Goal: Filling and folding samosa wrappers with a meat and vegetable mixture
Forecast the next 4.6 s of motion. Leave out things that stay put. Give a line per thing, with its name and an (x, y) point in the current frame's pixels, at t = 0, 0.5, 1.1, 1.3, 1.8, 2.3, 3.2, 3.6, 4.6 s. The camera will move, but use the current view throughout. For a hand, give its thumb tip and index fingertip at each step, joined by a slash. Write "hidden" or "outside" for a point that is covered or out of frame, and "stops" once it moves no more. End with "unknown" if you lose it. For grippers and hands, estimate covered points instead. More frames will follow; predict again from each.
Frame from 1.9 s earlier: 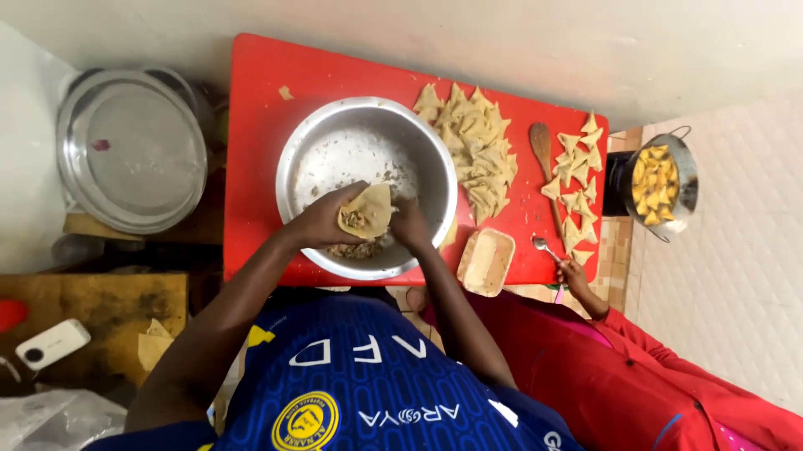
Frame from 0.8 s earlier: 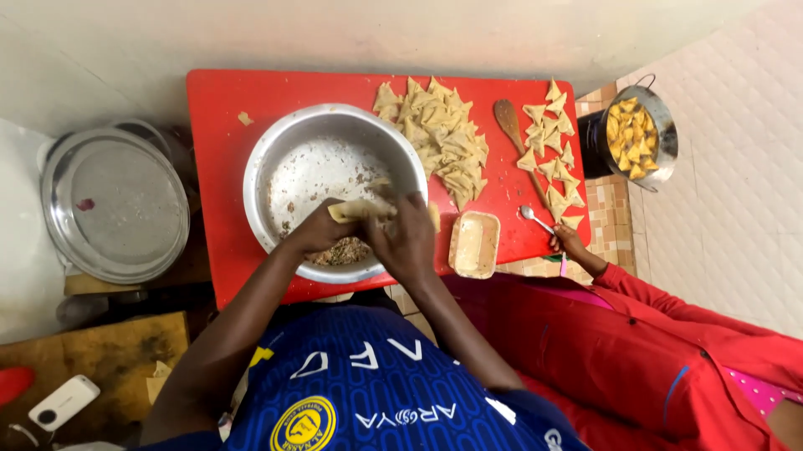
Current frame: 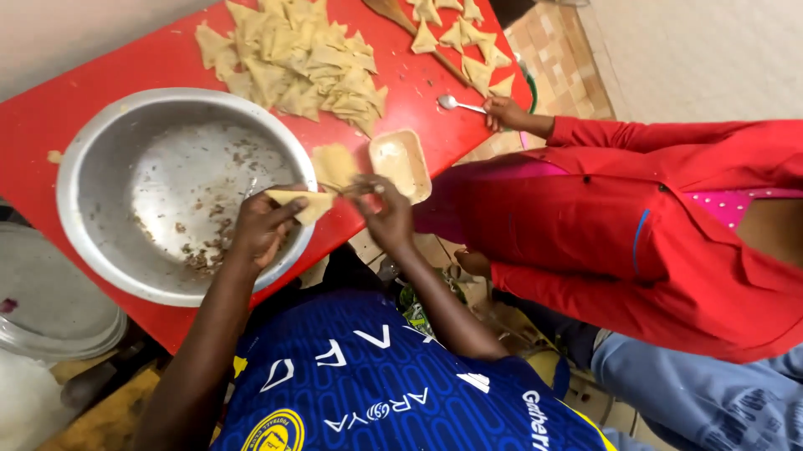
pale samosa wrapper: (304, 203) (282, 188) (293, 226) (252, 204) (343, 166) (287, 30) hidden hidden hidden
pale samosa wrapper: (334, 164) (334, 164) (334, 164) (334, 164) (334, 164) (334, 164) (329, 167) (333, 165) (232, 198)
left hand: (306, 203)/(304, 191) (290, 192)/(285, 177) (299, 236)/(288, 202) (257, 200)/(256, 191) (357, 182)/(355, 173) (318, 70)/(316, 64) (276, 216)/(270, 199) (271, 221)/(268, 202) (242, 210)/(217, 185)
right hand: (348, 197)/(355, 181) (378, 205)/(388, 180) (297, 273)/(299, 223) (261, 239)/(265, 235) (361, 185)/(381, 168) (364, 181)/(357, 166) (339, 180)/(332, 153) (343, 158)/(343, 150) (252, 183)/(250, 162)

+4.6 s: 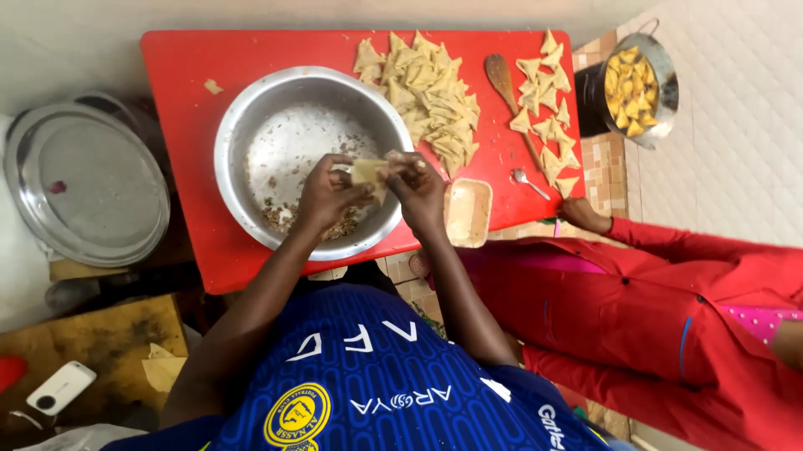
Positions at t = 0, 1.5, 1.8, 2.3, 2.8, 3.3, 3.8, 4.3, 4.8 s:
pale samosa wrapper: (370, 174) (233, 179) (256, 171) (276, 174) (241, 182) (288, 176) (290, 182) (307, 174) (313, 173)
metal filling spoon: hidden (332, 212) (325, 166) (332, 156) (316, 189) (318, 134) (329, 205) (329, 205) hidden
left hand: (365, 188)/(353, 161) (262, 199)/(219, 152) (288, 197)/(256, 150) (309, 196)/(279, 148) (276, 199)/(240, 157) (312, 193)/(288, 146) (318, 203)/(282, 138) (335, 208)/(331, 181) (342, 203)/(343, 189)
right hand: (384, 170)/(392, 153) (350, 201)/(348, 201) (367, 174)/(359, 169) (346, 163)/(348, 157) (350, 189)/(346, 187) (354, 165)/(353, 165) (298, 167)/(318, 152) (352, 170)/(348, 172) (335, 199)/(328, 192)

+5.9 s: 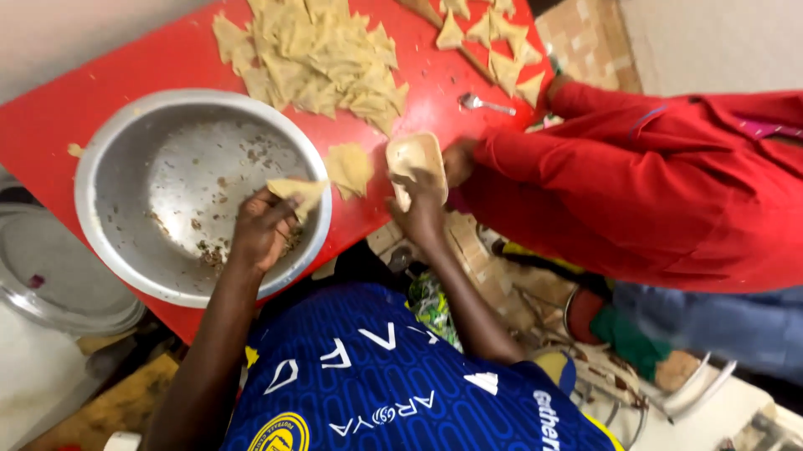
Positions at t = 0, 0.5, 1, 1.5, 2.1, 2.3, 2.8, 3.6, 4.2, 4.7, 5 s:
pale samosa wrapper: (299, 194) (280, 185) (294, 215) (240, 230) (364, 170) (397, 110) (385, 64) hidden hidden hidden hidden
pale samosa wrapper: (349, 168) (349, 168) (349, 168) (349, 168) (349, 168) (349, 168) (349, 168) (354, 168) (230, 214) (232, 228) (180, 256)
left hand: (301, 197)/(297, 194) (284, 191)/(273, 171) (294, 224)/(289, 196) (262, 221)/(248, 200) (364, 178)/(361, 171) (400, 129)/(388, 123) (390, 73)/(390, 52) (254, 224)/(255, 215) (273, 208)/(275, 174) (245, 226)/(221, 199) (216, 230)/(166, 221)
right hand: (386, 198)/(393, 173) (393, 204)/(401, 184) (367, 197)/(388, 187) (214, 287)/(217, 244) (366, 190)/(386, 159) (411, 186)/(426, 155) (358, 191)/(347, 169) (369, 185)/(365, 173) (289, 178)/(286, 168) (255, 215)/(254, 188) (222, 229)/(215, 201)

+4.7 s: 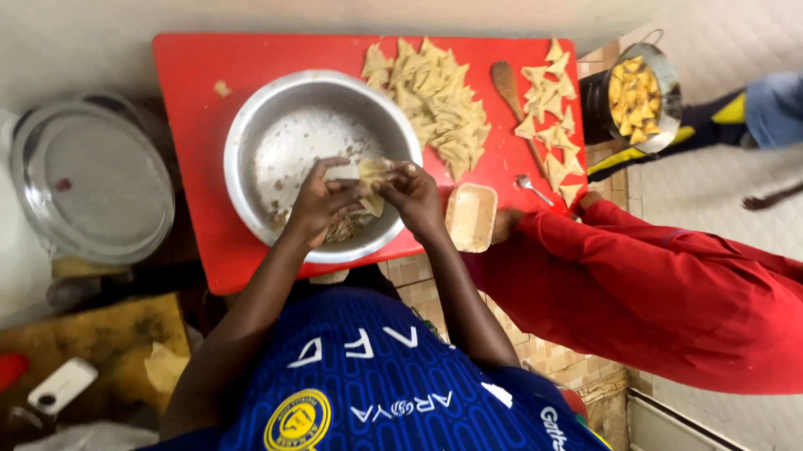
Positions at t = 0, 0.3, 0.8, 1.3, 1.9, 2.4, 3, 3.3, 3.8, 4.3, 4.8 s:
pale samosa wrapper: (373, 183) (345, 182) (263, 194) (222, 175) (241, 165) (221, 144) (245, 133) (279, 147) (307, 145) (293, 150) (300, 159)
metal filling spoon: (345, 208) (345, 208) (331, 216) hidden hidden hidden (323, 215) (351, 168) (326, 165) (353, 153) (332, 176)
left hand: (362, 191)/(346, 165) (348, 182)/(313, 160) (289, 235)/(262, 182) (256, 181)/(220, 171) (271, 172)/(240, 163) (266, 167)/(207, 133) (280, 148)/(238, 116) (306, 175)/(271, 125) (337, 176)/(315, 126) (319, 177)/(294, 128) (341, 180)/(307, 134)
right hand: (372, 187)/(382, 166) (359, 182)/(369, 158) (340, 204)/(345, 200) (337, 178)/(338, 171) (388, 201)/(390, 195) (367, 147)/(372, 148) (327, 215)/(323, 216) (383, 181)/(376, 177) (368, 176)/(355, 170) (393, 173)/(382, 168) (370, 183)/(370, 181)

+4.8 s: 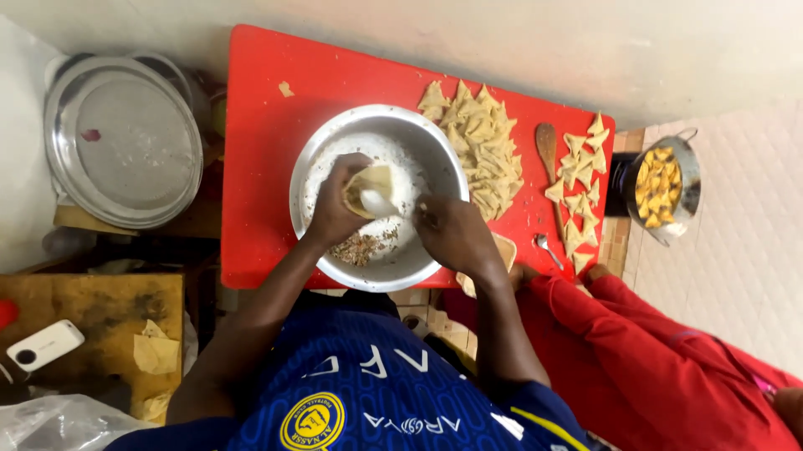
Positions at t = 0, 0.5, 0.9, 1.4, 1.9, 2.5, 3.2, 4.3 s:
pale samosa wrapper: (368, 189) (360, 181) (385, 193) (393, 199) (401, 219) (417, 215) (419, 217) (488, 231)
metal filling spoon: (379, 203) (386, 221) hidden hidden hidden hidden hidden hidden
left hand: (391, 211)/(370, 160) (371, 203)/(350, 148) (402, 232)/(394, 196) (403, 233)/(408, 211) (414, 246)/(417, 224) (420, 215)/(421, 202) (418, 223)/(428, 200) (491, 236)/(490, 230)
right hand: (419, 222)/(418, 218) (396, 192)/(387, 195) (418, 176)/(424, 166) (412, 221)/(403, 180) (409, 231)/(413, 217) (478, 265)/(487, 255) (452, 269)/(476, 269) (490, 256)/(506, 251)

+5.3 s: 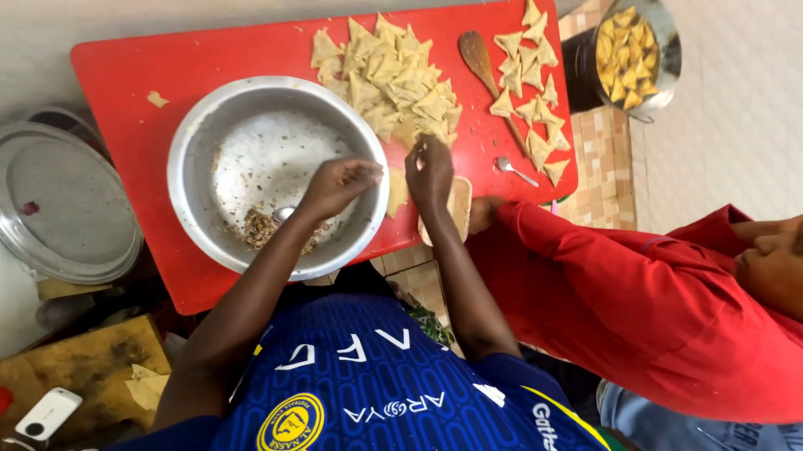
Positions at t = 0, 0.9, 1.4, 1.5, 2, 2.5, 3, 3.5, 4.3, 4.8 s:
pale samosa wrapper: (397, 192) (314, 184) (242, 203) (240, 203) (214, 190) (227, 187) (267, 188) (243, 188) (268, 174) (279, 187)
metal filling spoon: (286, 214) (286, 214) hidden hidden hidden (282, 196) (263, 192) (293, 163) (293, 212) hidden
left hand: (376, 182)/(378, 170) (314, 201)/(290, 170) (271, 248)/(249, 191) (256, 245)/(231, 181) (242, 232)/(205, 170) (238, 226)/(208, 164) (276, 219)/(268, 162) (254, 227)/(229, 165) (297, 215)/(283, 173) (303, 211)/(306, 198)
right hand: (419, 147)/(416, 139) (334, 178)/(341, 152) (311, 210)/(313, 190) (319, 215)/(319, 206) (316, 193)/(317, 186) (318, 198)/(321, 196) (299, 198)/(294, 191) (317, 175)/(319, 180) (307, 213)/(297, 196) (294, 225)/(266, 187)

